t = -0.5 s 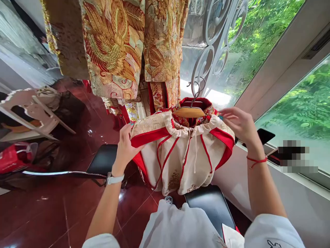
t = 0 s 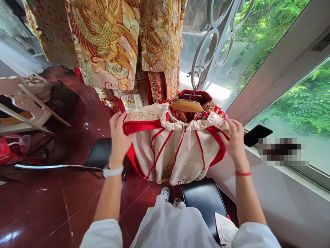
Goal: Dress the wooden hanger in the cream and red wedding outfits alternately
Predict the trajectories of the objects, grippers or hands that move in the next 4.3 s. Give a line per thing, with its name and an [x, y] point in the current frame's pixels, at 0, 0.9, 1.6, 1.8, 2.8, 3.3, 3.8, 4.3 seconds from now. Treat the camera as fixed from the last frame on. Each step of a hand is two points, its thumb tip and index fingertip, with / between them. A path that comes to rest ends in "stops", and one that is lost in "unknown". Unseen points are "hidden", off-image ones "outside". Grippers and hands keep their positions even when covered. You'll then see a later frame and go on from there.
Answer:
cream skirt with red trim and drawstring: [176, 143] [178, 148] [183, 158] [184, 154] [179, 152] [186, 149] [180, 148] [177, 143]
left hand: [136, 133]/[136, 123] [193, 194]/[191, 206] outside [173, 221]/[172, 229] [144, 108]/[139, 114] [179, 146]/[172, 141] [191, 148]/[194, 147] [203, 134]/[199, 145]
right hand: [221, 135]/[222, 125] [185, 169]/[185, 173] [179, 122]/[179, 123] [178, 127]/[181, 129] [183, 119]/[191, 124] [176, 131]/[181, 138] [226, 147]/[237, 133] [231, 153]/[233, 136]

